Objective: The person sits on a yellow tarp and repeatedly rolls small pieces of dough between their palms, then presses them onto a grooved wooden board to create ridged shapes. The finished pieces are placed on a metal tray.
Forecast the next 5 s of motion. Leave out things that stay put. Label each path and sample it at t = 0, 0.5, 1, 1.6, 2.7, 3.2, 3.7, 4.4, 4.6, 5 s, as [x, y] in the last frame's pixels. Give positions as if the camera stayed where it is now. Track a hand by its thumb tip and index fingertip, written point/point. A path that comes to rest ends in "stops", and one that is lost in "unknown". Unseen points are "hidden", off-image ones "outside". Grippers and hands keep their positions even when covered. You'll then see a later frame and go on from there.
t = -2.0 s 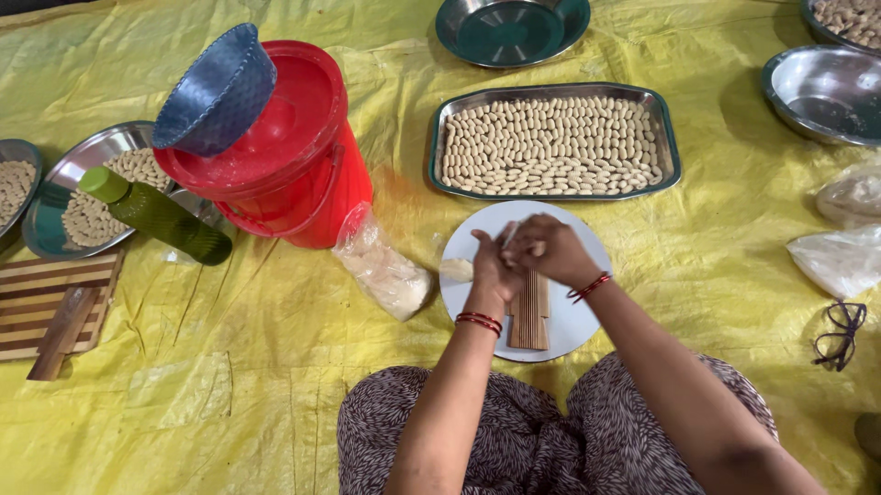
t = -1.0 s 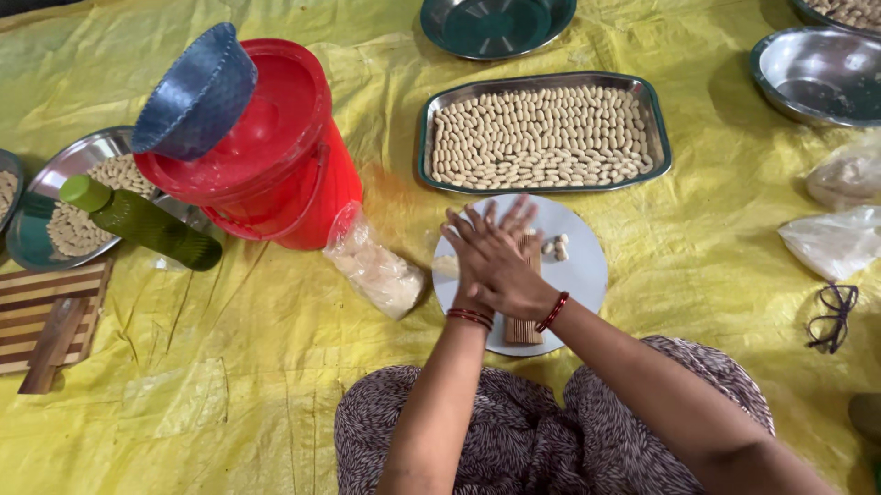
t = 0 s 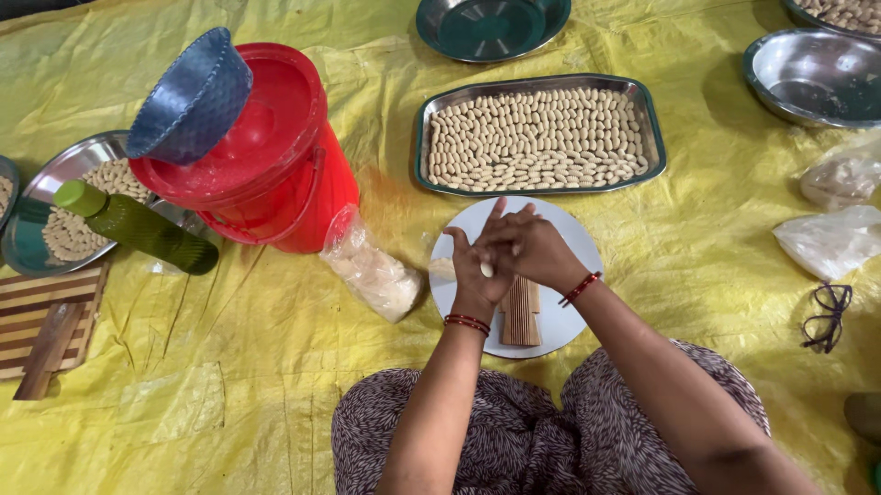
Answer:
small dough piece: [486, 269] [530, 238] [528, 242] [526, 247] [522, 243] [526, 234] hidden hidden hidden hidden
left hand: [439, 225]/[504, 200] [527, 286]/[496, 260] [523, 310]/[491, 246] [516, 302]/[492, 248] [519, 307]/[494, 252] [521, 305]/[493, 252] [510, 220]/[496, 213] [490, 207]/[532, 194] [478, 209]/[528, 194] [472, 228]/[537, 219]
right hand: [486, 260]/[480, 237] [523, 245]/[523, 228] [508, 271]/[509, 259] [512, 260]/[520, 233] [516, 250]/[527, 241] [554, 234]/[546, 223] [541, 240]/[539, 225] [461, 275]/[444, 219] [461, 256]/[454, 196] [455, 282]/[445, 215]

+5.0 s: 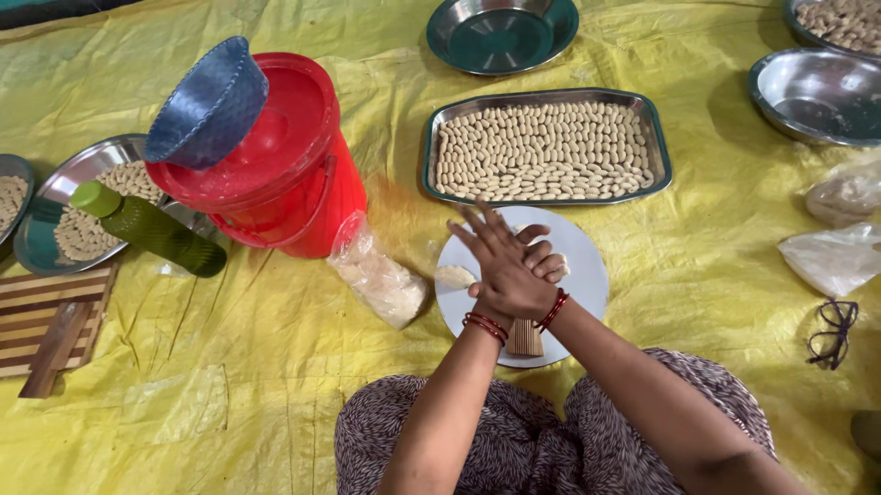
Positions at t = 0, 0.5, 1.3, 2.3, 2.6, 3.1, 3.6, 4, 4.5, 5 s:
small dough piece: hidden [504, 278] hidden [524, 265] [525, 254] [529, 245] hidden hidden hidden hidden
small dough piece: hidden hidden hidden hidden hidden hidden [568, 252] [516, 255] [516, 262] [516, 269]
left hand: [478, 236]/[543, 229] [455, 226]/[523, 215] [520, 311]/[498, 259] [520, 312]/[494, 257] [522, 316]/[496, 259] [527, 311]/[498, 259] [522, 302]/[496, 257] [495, 212]/[524, 214] [493, 222]/[546, 209] [492, 223]/[545, 209]
right hand: [461, 290]/[452, 224] [519, 232]/[486, 201] [525, 265]/[532, 255] [520, 251]/[526, 230] [518, 237]/[531, 222] [534, 240]/[539, 232] [558, 263]/[561, 249] [518, 244]/[522, 232] [474, 270]/[460, 207] [461, 299]/[448, 229]

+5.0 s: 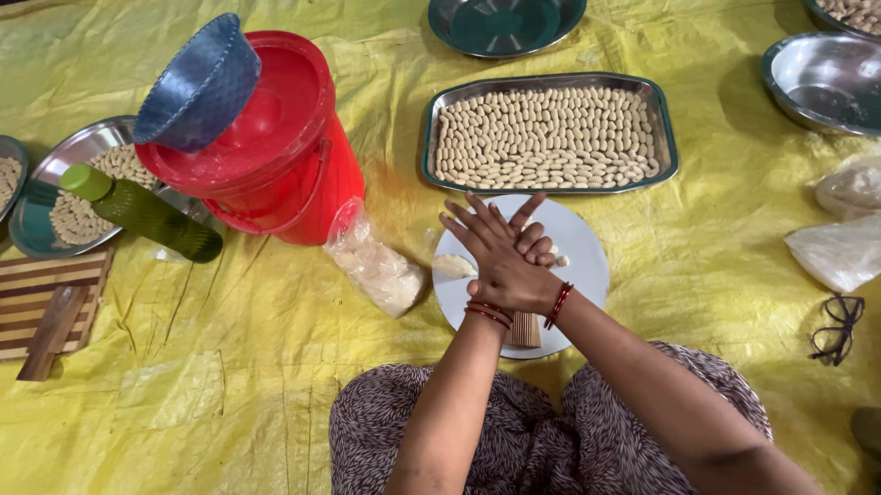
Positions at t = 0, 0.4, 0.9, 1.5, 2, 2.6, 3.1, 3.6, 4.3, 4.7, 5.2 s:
small dough piece: [516, 258] [516, 264] [522, 234] hidden hidden [524, 246] [527, 235] hidden hidden hidden hidden
small dough piece: hidden hidden hidden hidden hidden hidden [564, 260] [570, 241] hidden hidden hidden
left hand: [492, 211]/[547, 198] [472, 220]/[526, 212] [517, 214]/[519, 218] [523, 314]/[498, 245] [518, 304]/[497, 250] [519, 302]/[495, 247] [518, 302]/[494, 249] [520, 267]/[503, 238] [469, 199]/[514, 182] [519, 207]/[563, 192] [485, 223]/[515, 201]
right hand: [458, 288]/[447, 217] [517, 213]/[490, 199] [519, 247]/[522, 235] [514, 274]/[517, 263] [514, 263]/[523, 241] [519, 236]/[524, 231] [557, 225]/[558, 221] [558, 251]/[561, 240] [481, 253]/[479, 195] [495, 247]/[490, 175] [462, 284]/[452, 219]

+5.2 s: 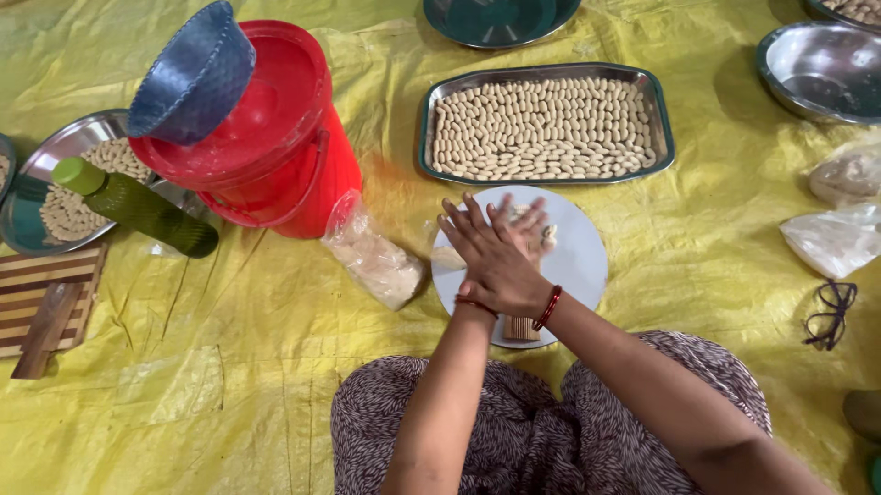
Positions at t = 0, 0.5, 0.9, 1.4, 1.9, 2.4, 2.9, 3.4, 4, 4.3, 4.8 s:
small dough piece: hidden hidden [502, 256] [493, 248] [532, 241] [518, 258] [522, 256] [528, 235] hidden hidden hidden
left hand: [483, 215]/[512, 192] [489, 205]/[503, 236] [459, 208]/[516, 200] [449, 204]/[496, 194] [527, 282]/[505, 256] [519, 298]/[484, 247] [514, 294]/[486, 245] [515, 292]/[486, 247] [519, 254]/[516, 244] [494, 229]/[503, 222] [481, 230]/[514, 210]
right hand: [461, 276]/[450, 211] [457, 276]/[447, 211] [508, 233]/[487, 203] [496, 255]/[494, 241] [525, 248]/[531, 237] [514, 265]/[523, 249] [513, 253]/[524, 231] [521, 244]/[529, 233] [560, 253]/[551, 238] [554, 253]/[555, 244] [458, 276]/[440, 221]

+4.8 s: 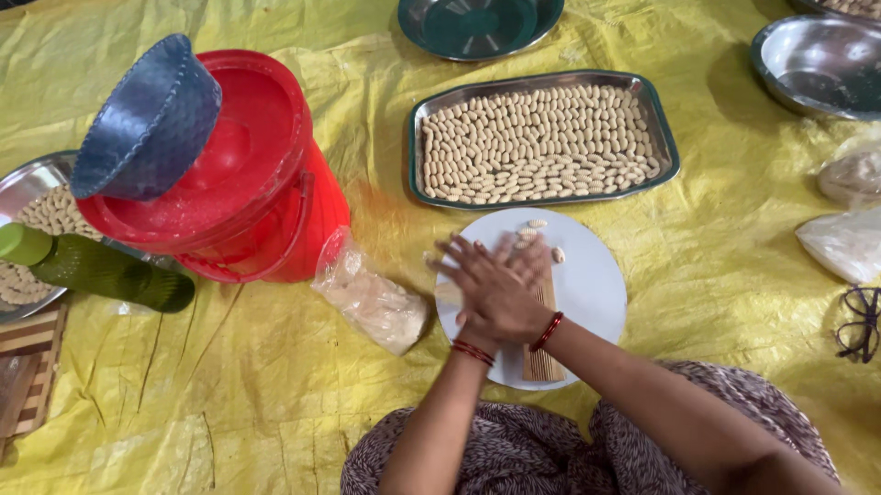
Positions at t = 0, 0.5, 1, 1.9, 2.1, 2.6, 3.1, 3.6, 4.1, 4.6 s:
small dough piece: hidden hidden hidden [495, 296] [487, 293] [503, 291] [518, 289] [532, 288] [523, 258] [531, 254]
left hand: [480, 253]/[511, 228] [471, 252]/[526, 226] [486, 252]/[531, 228] [444, 247]/[505, 223] [431, 248]/[489, 218] [524, 285]/[512, 249] [507, 290]/[504, 252] [506, 288]/[511, 257] [518, 305]/[512, 262] [513, 281]/[503, 254]
right hand: [461, 306]/[437, 251] [458, 298]/[459, 229] [453, 307]/[449, 235] [484, 277]/[468, 254] [493, 297]/[483, 281] [533, 291]/[536, 282] [531, 302]/[530, 285] [527, 284]/[528, 260] [522, 275]/[528, 256] [554, 229]/[556, 223]

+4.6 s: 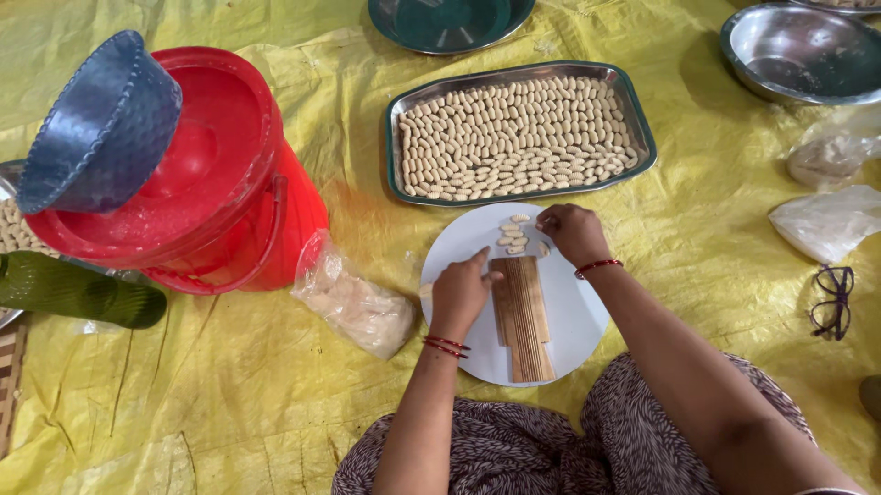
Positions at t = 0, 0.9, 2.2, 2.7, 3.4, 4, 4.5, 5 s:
large dough lump: [427, 290] [473, 277] [477, 284] [490, 287] [484, 274] [488, 279] [482, 287] [447, 274]
small dough piece: hidden hidden hidden [514, 268] [560, 252] hidden hidden [561, 252]
left hand: [498, 276]/[487, 250] [477, 273]/[481, 269] [484, 264]/[490, 288] [495, 269]/[499, 281] [469, 241]/[490, 234] [492, 251]/[497, 279] [493, 266]/[491, 285] [453, 246]/[459, 260]
right hand: [536, 223]/[538, 217] [487, 277]/[470, 254] [499, 278]/[483, 266] [515, 261]/[515, 271] [548, 255]/[558, 245] [498, 267]/[496, 256] [507, 271]/[497, 268] [548, 220]/[542, 227]

